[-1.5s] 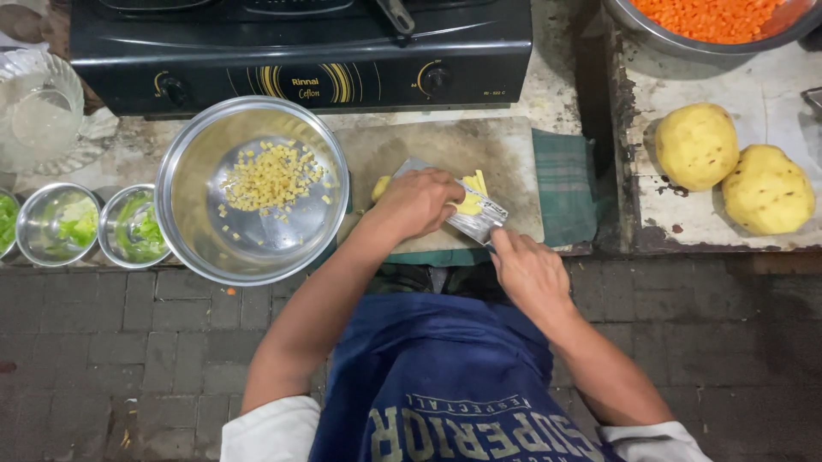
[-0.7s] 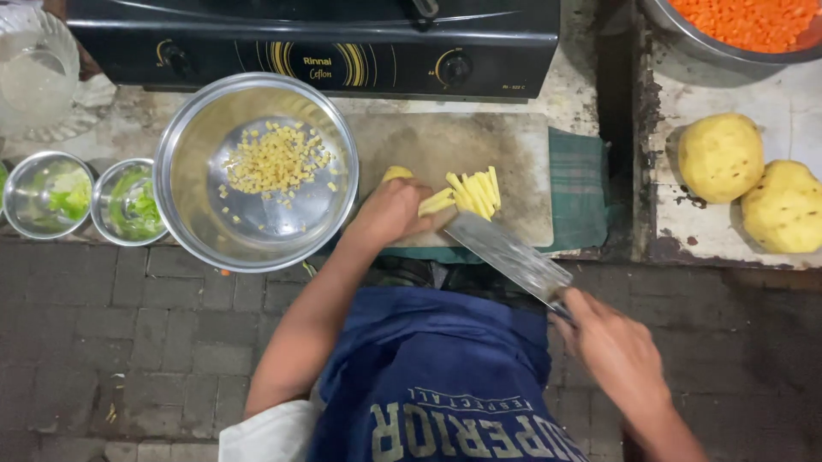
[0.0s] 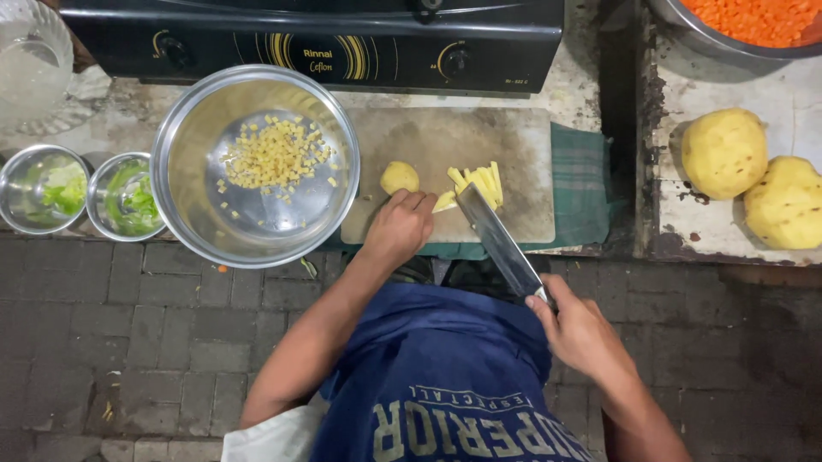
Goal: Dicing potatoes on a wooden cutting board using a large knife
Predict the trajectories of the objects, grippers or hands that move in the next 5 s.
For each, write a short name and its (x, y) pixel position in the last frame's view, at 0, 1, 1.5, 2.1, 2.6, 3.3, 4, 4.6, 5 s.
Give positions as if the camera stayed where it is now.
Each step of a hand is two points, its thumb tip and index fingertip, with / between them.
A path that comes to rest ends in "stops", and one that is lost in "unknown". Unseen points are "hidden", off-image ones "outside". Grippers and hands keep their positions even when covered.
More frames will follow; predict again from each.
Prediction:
large steel cleaver with black handle: (503, 250) (529, 254) (535, 245) (524, 236) (541, 242) (520, 221) (516, 217) (509, 218) (504, 218)
bunch of yellow potato strips: (443, 201) (465, 210) (468, 209) (467, 213) (476, 204) (464, 211) (469, 191) stops
left hand: (430, 215)/(435, 197) (453, 222)/(472, 200) (457, 224)/(477, 196) (463, 234)/(457, 201) (467, 205)/(489, 184) (454, 226)/(460, 200) (462, 209)/(463, 178) (466, 213)/(454, 185) (471, 217)/(465, 182)
right hand: (532, 303)/(537, 286) (561, 312)/(568, 300) (565, 300)/(572, 289) (563, 294)/(562, 272) (575, 306)/(579, 284) (555, 275)/(554, 256) (545, 276)/(547, 257) (532, 277)/(534, 256) (528, 277)/(532, 259)

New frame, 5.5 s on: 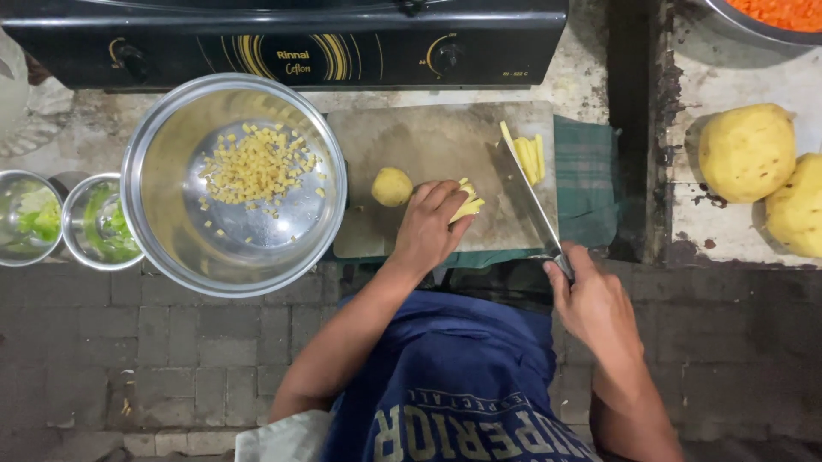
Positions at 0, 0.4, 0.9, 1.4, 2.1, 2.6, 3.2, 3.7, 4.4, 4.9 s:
large steel cleaver with black handle: (533, 203) (502, 216) (497, 214) (472, 163) (477, 172) (479, 181) (469, 155) (475, 176) (465, 157) (472, 175)
right hand: (551, 271)/(558, 251) (525, 282)/(528, 260) (524, 279)/(528, 262) (499, 225)/(507, 223) (499, 239)/(511, 240) (497, 248)/(511, 245) (492, 216)/(506, 214) (496, 239)/(510, 240) (483, 217)/(497, 216) (495, 240)/(511, 242)

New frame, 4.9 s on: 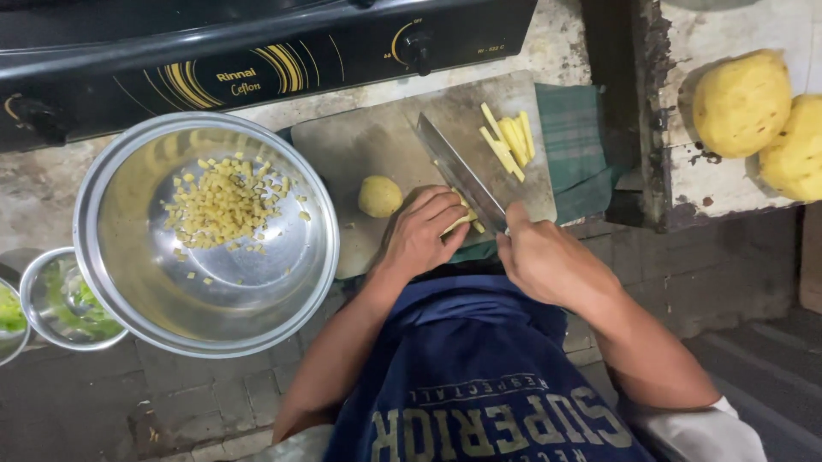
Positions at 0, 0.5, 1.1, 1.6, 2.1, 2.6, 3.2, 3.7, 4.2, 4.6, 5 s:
large steel cleaver with black handle: (465, 178) (455, 175) (451, 164) (454, 178) (443, 162) (452, 179) (443, 178) (441, 171) (441, 182) (429, 171) (434, 172)
bunch of yellow potato strips: (462, 213) (461, 212) (460, 218) (456, 214) (458, 218) (454, 220) (456, 211) (449, 227) (450, 220) (448, 222) (447, 228)
left hand: (471, 219)/(468, 214) (471, 212)/(468, 210) (467, 223)/(464, 217) (465, 214)/(462, 212) (466, 217)/(462, 216) (462, 223)/(459, 219) (463, 218)/(459, 217) (462, 230)/(455, 225) (457, 224)/(454, 223) (458, 224)/(453, 224) (452, 233)/(451, 229)
right hand: (502, 245)/(517, 241) (484, 238)/(500, 236) (491, 225)/(502, 216) (490, 241)/(504, 237) (478, 221)/(490, 213) (490, 240)/(503, 235) (476, 239)/(490, 236) (478, 233)/(491, 225) (475, 243)/(492, 237) (467, 232)/(480, 224) (477, 229)/(488, 219)

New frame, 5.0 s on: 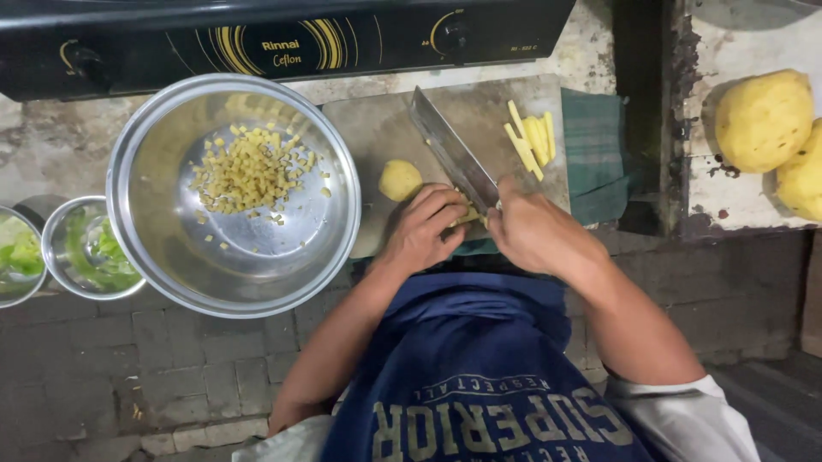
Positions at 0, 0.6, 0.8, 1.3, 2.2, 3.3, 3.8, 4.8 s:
large steel cleaver with black handle: (457, 157) (458, 172) (454, 172) (452, 153) (449, 174) (448, 170) (443, 160) (441, 173)
bunch of yellow potato strips: (465, 212) (464, 199) (465, 199) (461, 207) (459, 196) (462, 201) (465, 204) (471, 189)
right hand: (494, 215)/(505, 209) (488, 235)/(503, 232) (484, 235)/(498, 225) (485, 211)/(496, 204) (478, 237)/(492, 229) (480, 233)/(492, 228) (472, 223)/(484, 216) (469, 241)/(483, 232)

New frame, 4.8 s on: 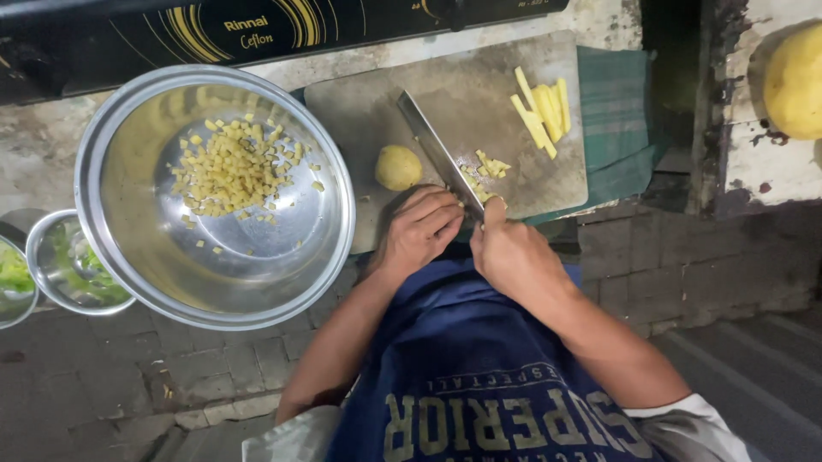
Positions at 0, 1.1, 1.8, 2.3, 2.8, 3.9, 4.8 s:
large steel cleaver with black handle: (444, 158) (448, 161) (441, 144) (471, 134) (458, 159) (617, 160) (535, 159)
bunch of yellow potato strips: (478, 180) (484, 175) (488, 171) (485, 194) (503, 177) (508, 183) (509, 176)
left hand: (463, 208)/(464, 214) (456, 213)/(460, 215) (462, 215)/(463, 210) (474, 200)/(466, 194) (564, 270)/(565, 203) (525, 227)/(496, 137) (543, 197)/(498, 130)
right hand: (478, 231)/(493, 220) (482, 233)/(500, 226) (477, 207)/(491, 197) (530, 201)/(527, 175) (531, 227)/(544, 214) (660, 243)/(673, 217) (568, 220)/(560, 192)

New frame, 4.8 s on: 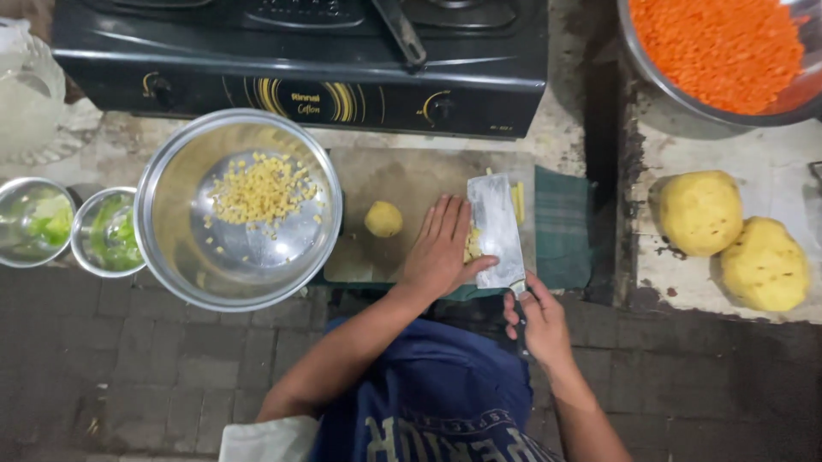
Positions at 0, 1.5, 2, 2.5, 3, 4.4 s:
large steel cleaver with black handle: (498, 237) (305, 269) (458, 244) (588, 241) (581, 243) (525, 252)
bunch of yellow potato strips: (473, 243) (249, 180) (263, 193) stops
bunch of yellow potato strips: (518, 200) (518, 200) (518, 200) (518, 200) (513, 212) (487, 234)
left hand: (497, 263)/(467, 203) (212, 166)/(218, 157) (243, 174)/(259, 169) (329, 193)/(322, 186) (513, 214)/(541, 207) (484, 260)/(475, 210)
right hand: (520, 293)/(517, 269) (342, 339)/(336, 313) (484, 335)/(484, 306) (563, 327)/(585, 303) (575, 316)/(581, 292) (534, 319)/(534, 293)

